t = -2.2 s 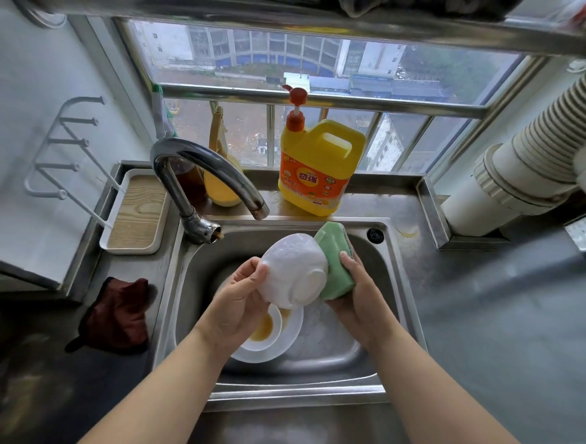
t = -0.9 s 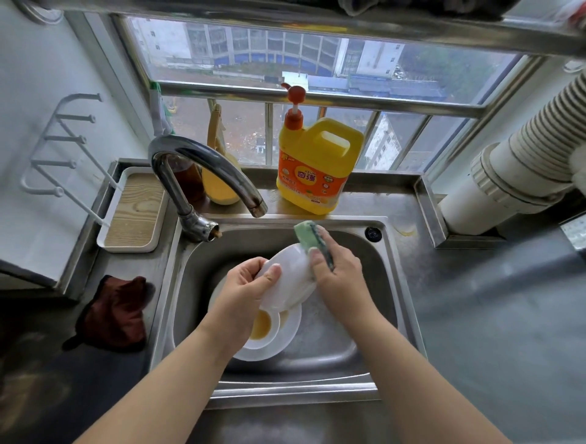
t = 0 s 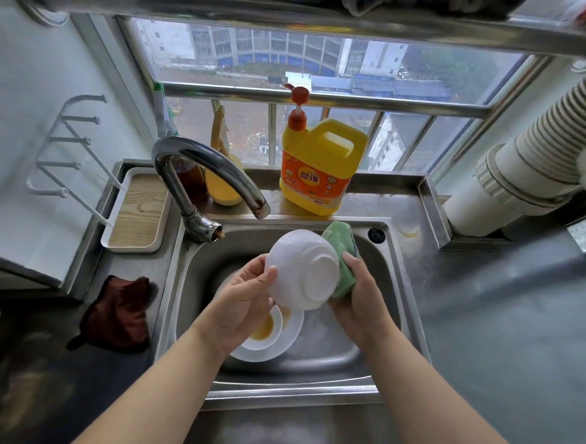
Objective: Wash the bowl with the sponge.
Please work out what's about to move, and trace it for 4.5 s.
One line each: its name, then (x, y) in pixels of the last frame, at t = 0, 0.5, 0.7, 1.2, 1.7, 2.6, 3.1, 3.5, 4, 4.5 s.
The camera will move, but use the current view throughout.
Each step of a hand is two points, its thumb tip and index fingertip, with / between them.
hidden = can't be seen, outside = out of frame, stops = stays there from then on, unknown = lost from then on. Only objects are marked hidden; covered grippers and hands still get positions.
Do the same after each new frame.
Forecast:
small white bowl: (301, 269) (294, 296) (295, 282) (290, 271) (289, 263) (282, 287) (283, 285) (283, 281) (292, 265) (294, 289)
green sponge: (341, 256) (304, 257) (319, 252) (320, 242) (325, 250) (304, 263) (301, 255) (310, 257) (332, 259) (317, 248)
left hand: (284, 271)/(290, 261) (296, 274)/(298, 276) (283, 271)/(290, 274) (277, 259)/(284, 263) (275, 255)/(264, 263) (281, 269)/(287, 270) (287, 271)/(289, 270) (283, 266)/(279, 272) (271, 258)/(273, 254) (290, 273)/(295, 275)
right hand: (339, 253)/(327, 243) (298, 273)/(299, 235) (317, 258)/(324, 229) (316, 245)/(322, 223) (321, 247)/(315, 237) (298, 280)/(304, 241) (296, 266)/(302, 230) (304, 267)/(313, 235) (327, 256)/(323, 240) (314, 255)/(317, 227)

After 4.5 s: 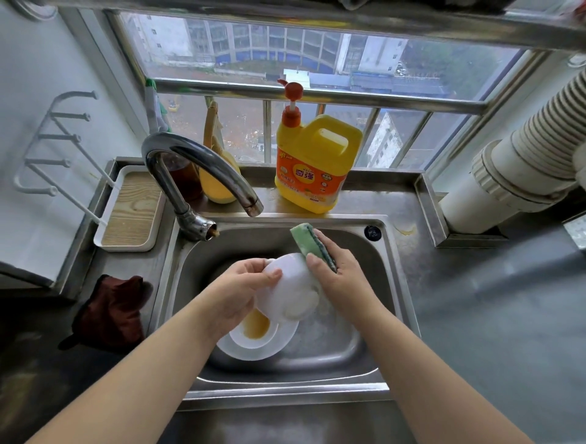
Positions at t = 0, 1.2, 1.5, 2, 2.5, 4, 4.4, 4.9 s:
small white bowl: (288, 287) (264, 287) (272, 287) (262, 282) (264, 283) (284, 273) (294, 271) (313, 284)
green sponge: (312, 246) (286, 270) (307, 272) (299, 278) (302, 273) (312, 266) (335, 284) (313, 335)
left hand: (284, 272)/(289, 273) (255, 266)/(268, 266) (262, 273)/(273, 273) (256, 274)/(265, 272) (256, 279)/(265, 277) (275, 269)/(286, 265) (287, 281)/(294, 278) (289, 322)/(298, 315)
right hand: (308, 253)/(311, 225) (289, 294)/(278, 253) (308, 290)/(299, 251) (295, 292)/(295, 254) (300, 285)/(299, 251) (302, 281)/(311, 242) (332, 291)/(330, 264) (322, 342)/(311, 312)

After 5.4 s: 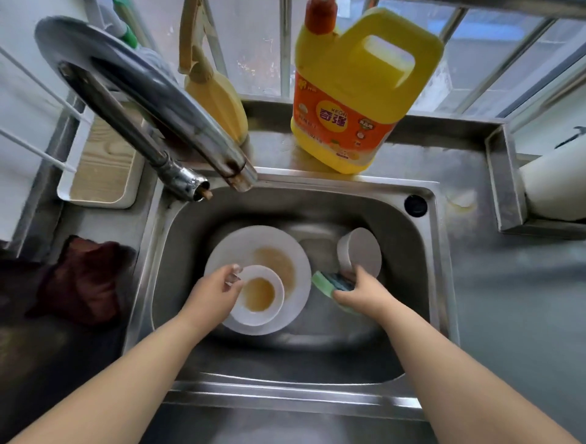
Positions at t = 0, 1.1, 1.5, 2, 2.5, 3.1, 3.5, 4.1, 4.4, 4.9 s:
small white bowl: (360, 254) (349, 262) stops
small white bowl: (255, 295) (266, 284) (261, 283) (263, 276) (278, 280) (270, 271) (268, 275) (263, 270) (262, 279) (263, 277)
green sponge: (332, 287) (325, 293) (326, 291) (317, 297) (283, 304) (296, 301) (301, 319) (287, 320) (299, 319) (302, 318)
left hand: (241, 279)/(242, 267) (245, 290)/(239, 276) (271, 283)/(245, 263) (288, 303)/(250, 262) (273, 282)/(265, 282) (275, 275)/(263, 250) (271, 238)/(277, 241) (258, 242)/(281, 245) (270, 280)/(271, 211) (273, 260)/(279, 222)
right hand: (332, 294)/(345, 267) (321, 305)/(339, 261) (323, 303)/(340, 260) (314, 310)/(329, 265) (268, 321)/(260, 287) (290, 269)/(271, 256) (281, 299)/(264, 272) (269, 310)/(252, 280) (290, 283)/(261, 260) (286, 287)/(263, 265)

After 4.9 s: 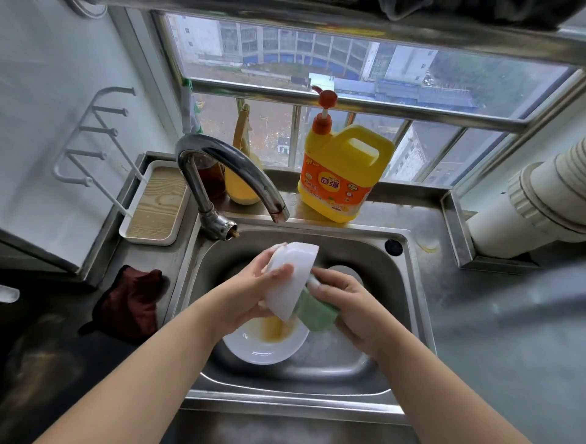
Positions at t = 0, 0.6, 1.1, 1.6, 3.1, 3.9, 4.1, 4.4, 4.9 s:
small white bowl: (290, 279) (288, 277) (289, 279) (288, 278) (281, 279) (284, 282) (278, 277) (276, 285) (278, 281)
green sponge: (316, 308) (315, 307) (314, 317) (309, 317) (304, 318) (309, 313) (299, 316) (293, 313) (289, 316)
left hand: (298, 265)/(295, 250) (295, 265)/(296, 251) (291, 256)/(297, 255) (289, 264)/(295, 250) (293, 267)/(297, 262) (297, 286)/(290, 244) (282, 265)/(289, 254) (276, 270)/(289, 269) (275, 261)/(291, 265)
right hand: (305, 286)/(289, 273) (304, 282)/(287, 270) (298, 305)/(280, 284) (292, 304)/(276, 287) (288, 296)/(275, 277) (298, 278)/(283, 271) (283, 304)/(267, 291) (278, 316)/(264, 294) (274, 305)/(263, 286)

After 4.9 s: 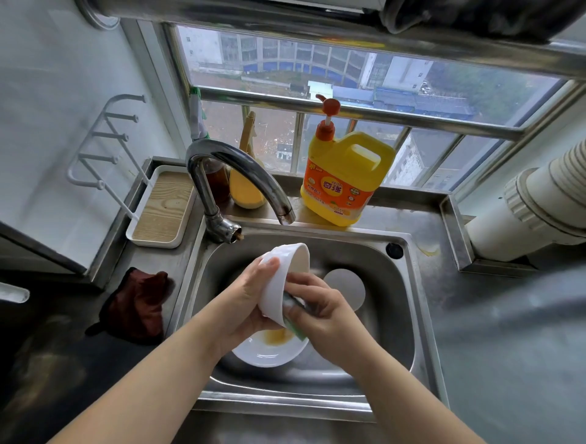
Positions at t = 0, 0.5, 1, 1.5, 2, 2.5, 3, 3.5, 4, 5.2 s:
small white bowl: (284, 281) (289, 279) (292, 278) (297, 281) (292, 282) (289, 284) (289, 284) (292, 287) (296, 281) (298, 276)
green sponge: (295, 315) (301, 297) (308, 316) (322, 292) (311, 320) (306, 299) (311, 317) (307, 316) (331, 286) (316, 312)
left hand: (282, 261)/(296, 266) (286, 252)/(300, 271) (297, 256)/(303, 253) (300, 263)/(305, 257) (296, 259)/(304, 262) (286, 259)/(300, 272) (284, 264)/(297, 266) (291, 269)/(299, 258) (294, 263)/(305, 256) (295, 249)/(305, 255)
right hand: (280, 304)/(270, 286) (301, 306)/(285, 290) (290, 294)/(276, 280) (319, 274)/(314, 268) (294, 317)/(281, 308) (301, 294)/(289, 274) (296, 292)/(283, 295) (297, 301)/(289, 290) (331, 273)/(327, 281) (298, 307)/(289, 297)

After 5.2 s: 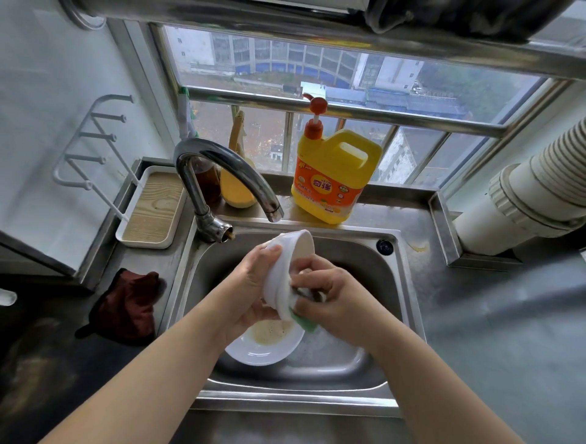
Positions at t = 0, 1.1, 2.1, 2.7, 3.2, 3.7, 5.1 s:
small white bowl: (287, 273) (295, 317) (288, 286) (280, 289) (275, 302) (279, 297) (281, 300)
green sponge: (305, 307) (342, 327) (307, 251) (310, 265) (301, 276) (310, 266) (320, 281)
left hand: (284, 245)/(295, 252) (296, 284)/(298, 283) (281, 286)/(291, 286) (275, 290)/(276, 300) (273, 297)/(280, 287) (267, 290)/(276, 290) (274, 289)/(282, 290)
right hand: (287, 302)/(279, 293) (316, 305)/(298, 309) (304, 254)/(304, 238) (305, 263)/(299, 245) (297, 281)/(298, 252) (306, 270)/(305, 252) (319, 275)/(315, 258)

